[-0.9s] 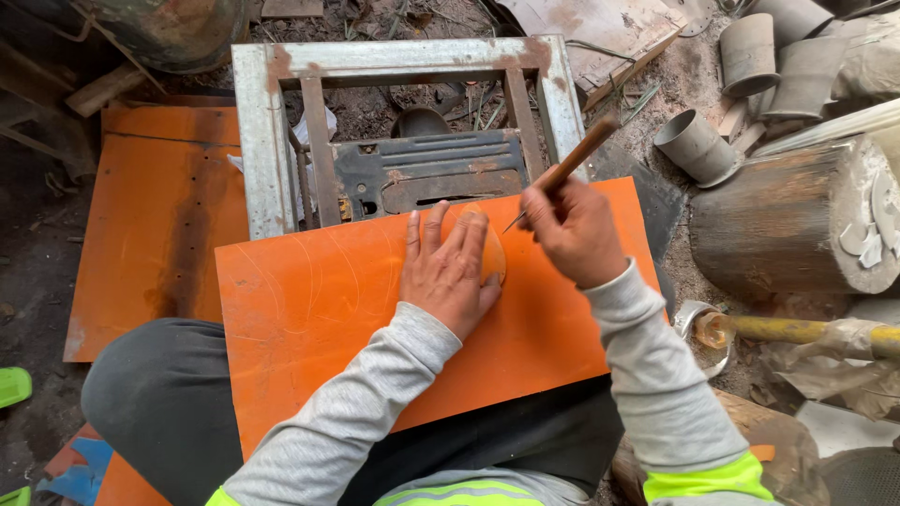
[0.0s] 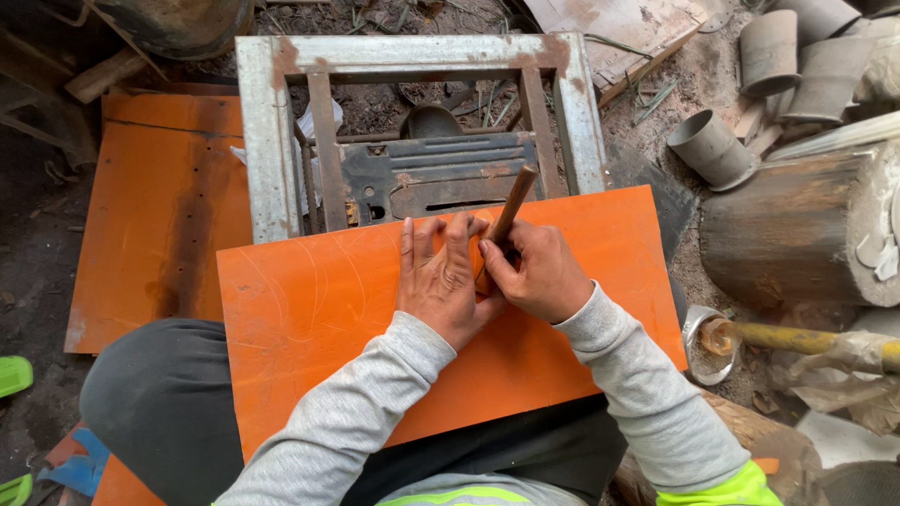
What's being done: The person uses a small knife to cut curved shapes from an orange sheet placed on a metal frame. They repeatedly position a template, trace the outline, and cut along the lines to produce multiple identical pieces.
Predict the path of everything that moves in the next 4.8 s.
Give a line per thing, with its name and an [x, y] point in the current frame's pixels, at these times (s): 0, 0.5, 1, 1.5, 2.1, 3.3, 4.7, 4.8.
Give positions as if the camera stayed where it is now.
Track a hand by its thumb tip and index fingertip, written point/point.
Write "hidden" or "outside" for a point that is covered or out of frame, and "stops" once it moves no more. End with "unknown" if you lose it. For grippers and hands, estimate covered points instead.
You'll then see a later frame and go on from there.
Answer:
large orange sheet with scribed outlines: [447, 315] [447, 315] [437, 309] [432, 322] [423, 322] [426, 335] stops
curved orange template: [480, 250] [485, 258] [461, 242] [334, 239] [531, 261] [530, 264] [514, 251] [515, 252]
small wooden-handled scribing knife: [508, 215] [538, 280] [666, 273] [643, 308] [577, 332] [581, 322] [539, 317] [540, 318]
left hand: [498, 290]/[469, 212] [503, 291]/[473, 217] [443, 283]/[438, 262] [297, 260]/[296, 247] [487, 196]/[503, 189] [418, 207]/[422, 198] [495, 222]/[511, 208] [493, 223]/[508, 210]
right hand: [485, 246]/[488, 246] [501, 265]/[494, 252] [658, 241]/[652, 227] [641, 282]/[635, 273] [549, 313]/[560, 288] [547, 305]/[555, 281] [516, 304]/[520, 278] [516, 304]/[519, 278]

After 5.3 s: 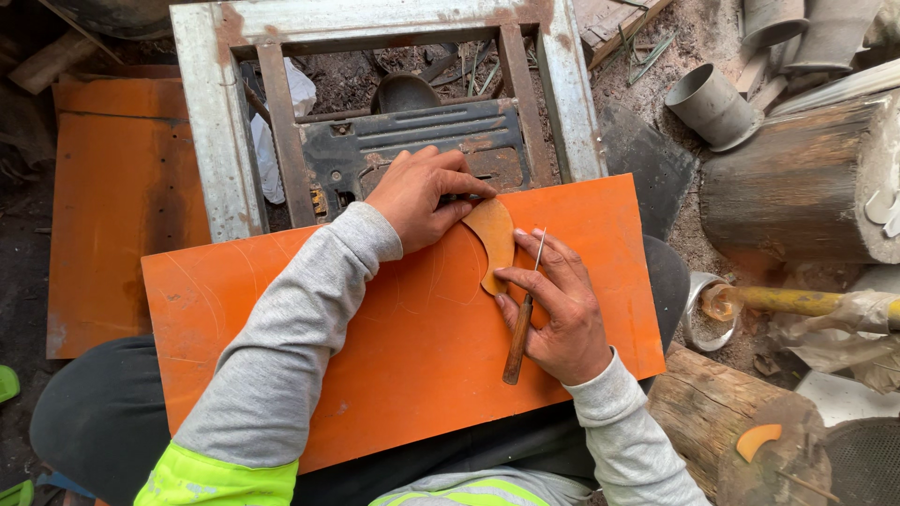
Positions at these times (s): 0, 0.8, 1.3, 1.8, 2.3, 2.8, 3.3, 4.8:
small wooden-handled scribing knife: [525, 312] [524, 312] [518, 311] [518, 313] [582, 220] [575, 201] [568, 262] [635, 314]
left hand: [469, 205]/[491, 195] [469, 211]/[489, 197] [467, 202]/[487, 196] [484, 270]/[494, 239] [488, 299]/[488, 242] [486, 294]/[488, 238] [487, 296]/[489, 243] [472, 271]/[481, 242]
right hand: [498, 299]/[501, 273] [497, 300]/[499, 274] [500, 299]/[499, 272] [501, 301]/[503, 273] [543, 209]/[530, 205] [531, 195]/[515, 196] [537, 231]/[528, 228] [608, 275]/[579, 272]

